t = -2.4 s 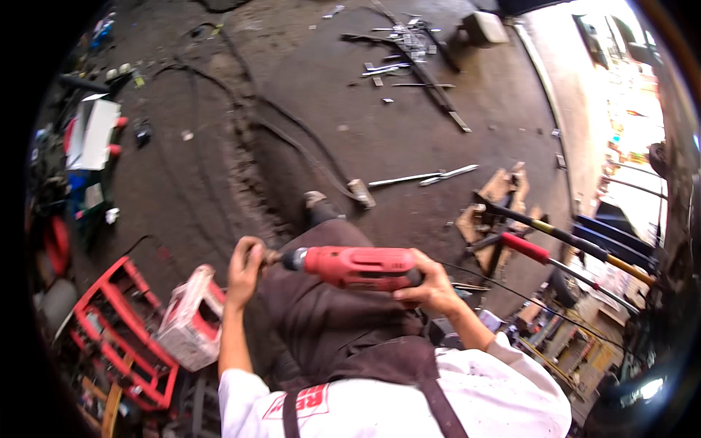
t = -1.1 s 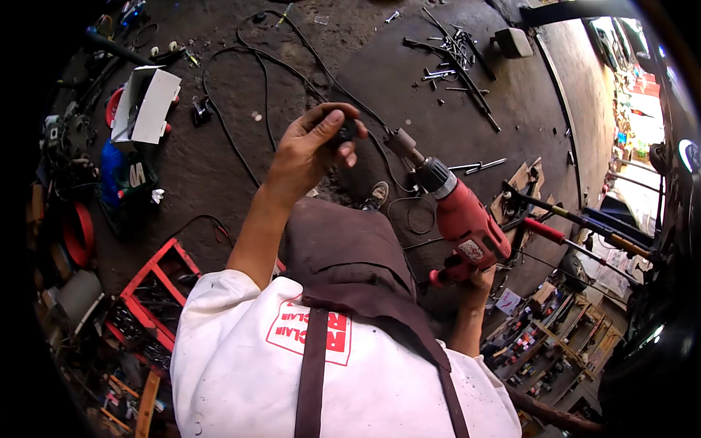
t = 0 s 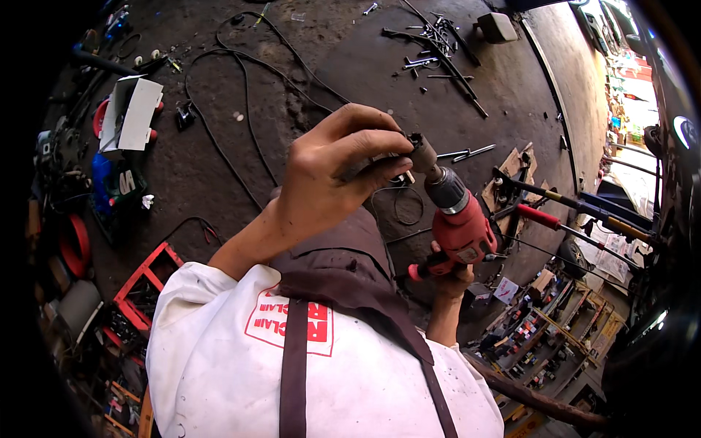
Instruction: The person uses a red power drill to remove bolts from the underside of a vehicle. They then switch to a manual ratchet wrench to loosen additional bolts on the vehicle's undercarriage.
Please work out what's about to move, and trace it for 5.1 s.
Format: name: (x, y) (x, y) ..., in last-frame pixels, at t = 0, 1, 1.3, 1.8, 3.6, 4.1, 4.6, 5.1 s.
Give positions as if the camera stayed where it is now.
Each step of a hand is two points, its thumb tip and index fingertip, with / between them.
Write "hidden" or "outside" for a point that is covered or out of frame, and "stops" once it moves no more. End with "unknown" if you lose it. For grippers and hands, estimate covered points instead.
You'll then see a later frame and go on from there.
red corded power drill: (460, 224) (470, 226) (468, 222) (391, 165) hidden hidden hidden hidden
small black round part: (378, 160) (463, 167) (348, 151) hidden hidden hidden hidden hidden
left hand: (399, 161)/(403, 140) (441, 188)/(450, 163) (407, 133)/(404, 119) (375, 146)/(403, 137) unknown
right hand: (465, 269)/(464, 229) (452, 248)/(455, 214) (473, 255)/(464, 213) (412, 220)/(423, 188) unknown

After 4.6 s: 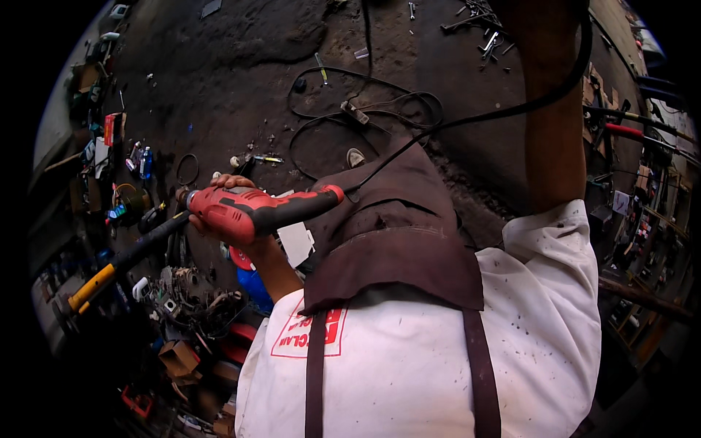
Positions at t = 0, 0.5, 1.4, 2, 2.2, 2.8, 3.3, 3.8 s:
red corded power drill: (232, 214) (233, 197) (235, 201) (266, 161) (275, 168) (267, 148) (266, 153) (271, 161)
black power cord: (493, 115) (484, 52) (492, 146) outside (59, 237) (166, 174) (229, 159) (300, 147)
left hand: (186, 221)/(212, 179) (185, 210)/(205, 167) (186, 213)/(208, 169) (247, 172)/(251, 160) (267, 178)/(267, 166) (230, 151)/(228, 158) (235, 147)/(232, 153) (252, 185)/(250, 189)

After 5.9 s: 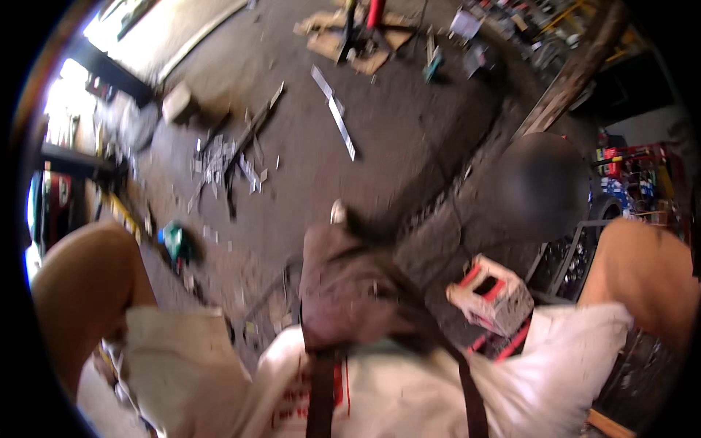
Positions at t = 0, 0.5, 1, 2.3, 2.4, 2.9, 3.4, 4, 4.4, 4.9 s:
long-handled socket wrench: (344, 131) (344, 131) (344, 131) (344, 131) (344, 131) (344, 131) (339, 128) (343, 125) (332, 119) (367, 98)
right hand: (482, 228)/(392, 131) outside (623, 31)/(602, 9) (396, 124)/(395, 126) (374, 117)/(373, 119) (360, 105)/(359, 107) (338, 124)/(343, 124) (337, 124)/(342, 121) (330, 111)/(333, 111) (368, 84)/(366, 90)

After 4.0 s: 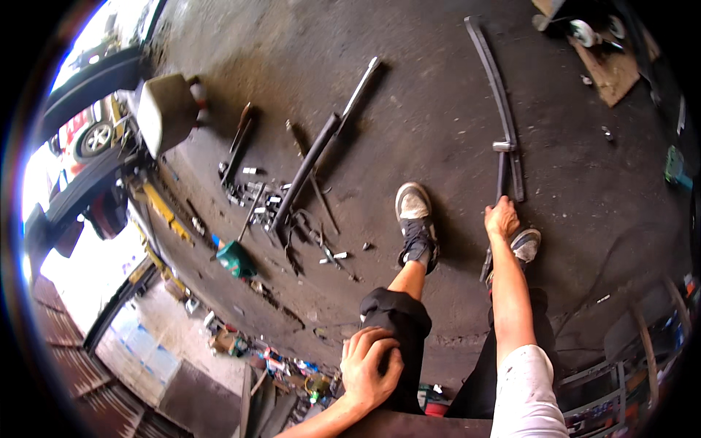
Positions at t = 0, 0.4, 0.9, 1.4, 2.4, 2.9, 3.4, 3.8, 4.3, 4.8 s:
long-handled socket wrench: (501, 195) (487, 243) (566, 332) (524, 321) (506, 316) (503, 345) (495, 350) (492, 365) (506, 369) (536, 402)
left hand: (393, 350)/(393, 343) (399, 348)/(393, 342) (426, 359)/(420, 347) (432, 340)/(417, 323) (367, 363)/(379, 334) (356, 360)/(374, 342) (311, 406)/(318, 389) (334, 424)/(345, 408) (342, 405)/(354, 391) (510, 411)/(508, 399)
right hand: (490, 208)/(502, 202) (487, 245)/(494, 244) (582, 334)/(570, 334) (536, 324)/(526, 317) (492, 326)/(506, 320) (517, 353)/(520, 338) (499, 363)/(497, 352) (491, 378)/(495, 370) (509, 387)/(508, 373) (541, 411)/(537, 407)

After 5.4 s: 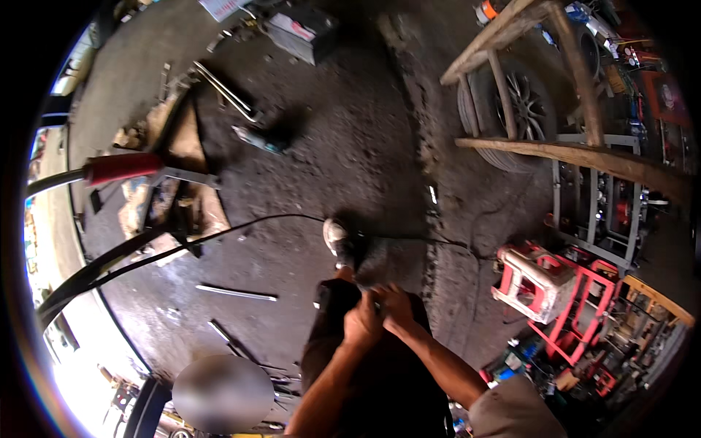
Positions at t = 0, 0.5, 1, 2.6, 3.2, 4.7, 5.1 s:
long-handled socket wrench: (376, 307) (366, 219) (378, 212) (378, 252) (377, 288) (315, 413) (286, 403)
chrome deep socket: (433, 195) (433, 195) (436, 190) (407, 259) (409, 286) (302, 415) (285, 409)
left hand: (384, 305)/(374, 295) (358, 246)/(354, 242) (380, 241)/(374, 244) (390, 262)/(392, 256) (388, 290)/(393, 286) (320, 418)/(322, 414) (292, 407)/(293, 403)
right hand: (376, 305)/(372, 294) (395, 229)/(397, 225) (431, 197)/(436, 194) (414, 255)/(415, 251) (407, 279)/(408, 276) (303, 417)/(304, 415) (281, 420)/(278, 411)

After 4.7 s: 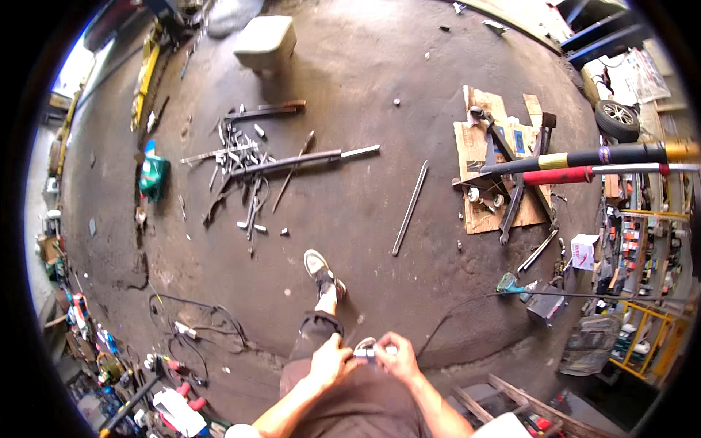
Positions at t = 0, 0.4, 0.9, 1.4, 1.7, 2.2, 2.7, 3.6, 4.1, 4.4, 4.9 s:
long-handled socket wrench: (359, 351) (315, 271) (319, 208) (327, 207) (316, 194) (290, 211) (207, 295) (335, 436) outside outside hidden
chrome deep socket: (386, 351) (340, 293) (296, 228) (307, 222) (295, 206) (282, 210) (216, 262) (337, 417) outside outside hidden
chrome extension bar: (360, 151) (360, 151) (360, 151) (358, 165) (370, 191) (314, 248) (244, 330) outside outside outside hidden
left hand: (366, 366)/(349, 357) (347, 308)/(344, 304) (307, 229)/(317, 239) (322, 218)/(324, 235) (307, 205)/(311, 221) (293, 214)/(305, 226) (227, 273)/(245, 290) (341, 428)/(338, 430) outside outside unknown
right hand: (373, 348)/(377, 349) (329, 289)/(340, 282) (373, 176)/(379, 177) (372, 166)/(372, 166) (384, 204)/(386, 203) (325, 281)/(334, 282) (265, 367)/(270, 376) outside outside outside unknown

